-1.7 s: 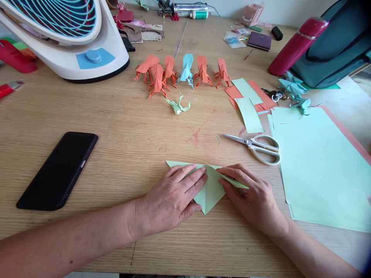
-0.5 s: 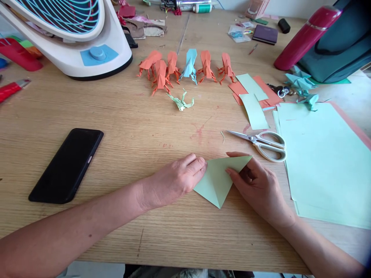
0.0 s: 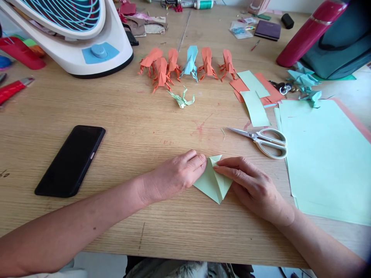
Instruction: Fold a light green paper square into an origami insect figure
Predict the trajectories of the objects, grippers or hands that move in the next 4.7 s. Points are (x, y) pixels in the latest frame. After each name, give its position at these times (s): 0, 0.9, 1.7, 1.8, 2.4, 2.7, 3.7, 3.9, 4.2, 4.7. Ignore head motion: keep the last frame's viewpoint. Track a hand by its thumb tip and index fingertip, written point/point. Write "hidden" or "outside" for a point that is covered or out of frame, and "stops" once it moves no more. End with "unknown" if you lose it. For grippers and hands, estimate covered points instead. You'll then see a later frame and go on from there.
left hand: (195, 168)/(205, 164) (206, 182)/(211, 163) (207, 183)/(211, 165) (208, 183)/(211, 167) (207, 182)/(216, 164) (207, 180)/(216, 165) (204, 178)/(213, 168) (205, 179)/(213, 168) (204, 179)/(211, 168) (203, 178)/(213, 174)
right hand: (234, 176)/(214, 170) (235, 186)/(216, 179) (236, 187)/(216, 183) (236, 187)/(217, 183) (234, 188)/(216, 182) (233, 187)/(216, 182) (233, 187)/(215, 182) (235, 188)/(217, 185) stops

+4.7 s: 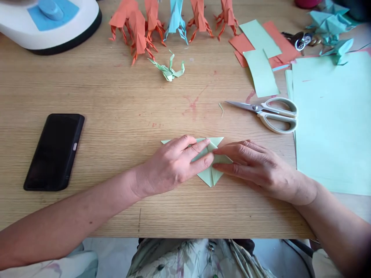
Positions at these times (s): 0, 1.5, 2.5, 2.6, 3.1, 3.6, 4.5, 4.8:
left hand: (199, 160)/(210, 155) (199, 160)/(209, 156) (200, 160)/(211, 153) (199, 160)/(211, 152) (204, 165)/(214, 155) (213, 170)/(215, 160) (211, 173)/(206, 165) (210, 173)/(207, 164)
right hand: (234, 170)/(215, 169) (233, 173)/(213, 170) (229, 177)/(213, 169) (229, 176)/(213, 169) (231, 179)/(215, 176) (232, 182)/(215, 179) (229, 160)/(214, 156) (227, 154)/(209, 148)

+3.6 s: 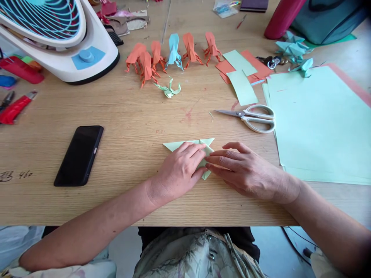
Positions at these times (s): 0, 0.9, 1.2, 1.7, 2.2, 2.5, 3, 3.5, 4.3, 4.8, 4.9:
left hand: (206, 166)/(207, 158) (205, 170)/(201, 163) (204, 170)/(202, 162) (204, 169)/(202, 161) (204, 169)/(202, 160) (204, 170)/(202, 160) (204, 168)/(202, 159) (208, 162)/(202, 160) (207, 163)/(207, 149) (207, 164)/(208, 145) (207, 164)/(208, 145)
right hand: (220, 174)/(208, 173) (217, 156)/(206, 154) (216, 151)/(201, 148) (218, 151)/(201, 148) (222, 154)/(206, 154) (224, 159)/(213, 158) (231, 164)/(217, 160) (235, 161)/(224, 160) (233, 155)/(223, 157) (230, 154)/(219, 155) (228, 155)/(217, 154)

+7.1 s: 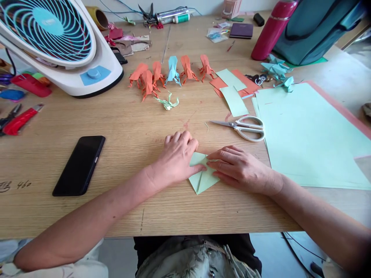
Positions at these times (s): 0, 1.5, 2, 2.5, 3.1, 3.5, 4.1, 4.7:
left hand: (203, 167)/(194, 152) (197, 154)/(191, 157) (190, 157)/(187, 157) (187, 154)/(186, 158) (196, 155)/(191, 157) (179, 155)/(175, 159) (199, 159)/(192, 156) (195, 163)/(196, 166)

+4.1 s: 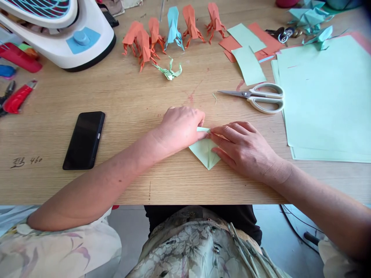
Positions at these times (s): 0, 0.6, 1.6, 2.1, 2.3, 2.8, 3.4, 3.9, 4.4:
light green folded paper: (206, 148) (208, 148) (209, 148) (211, 149) (211, 149) (212, 148) (213, 146) stops
left hand: (205, 134)/(197, 130) (200, 136)/(202, 139) (200, 139)/(210, 129) (200, 147)/(215, 141) (201, 149)/(214, 145) (199, 152)/(211, 149) (200, 151)/(213, 150) (199, 153)/(212, 153) (198, 154)/(213, 154)
right hand: (216, 147)/(210, 140) (215, 147)/(211, 137) (216, 146)/(207, 136) (216, 145)/(207, 135) (216, 146)/(207, 136) (218, 146)/(208, 136) (223, 147)/(214, 146) (233, 162)/(219, 160) (234, 162)/(219, 162)

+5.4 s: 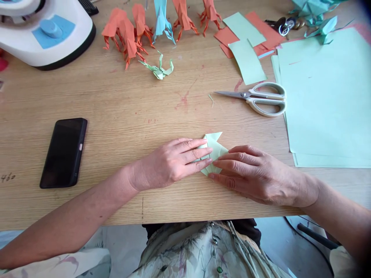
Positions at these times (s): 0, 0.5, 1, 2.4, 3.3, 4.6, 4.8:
left hand: (196, 165)/(212, 165) (192, 160)/(207, 147) (198, 156)/(206, 148) (205, 188)/(213, 151) (207, 190)/(214, 150) (202, 175)/(205, 152) (201, 176)/(206, 151)
right hand: (231, 183)/(213, 177) (230, 183)/(213, 179) (230, 183)/(213, 179) (230, 184)/(213, 178) (226, 179)/(211, 170) stops

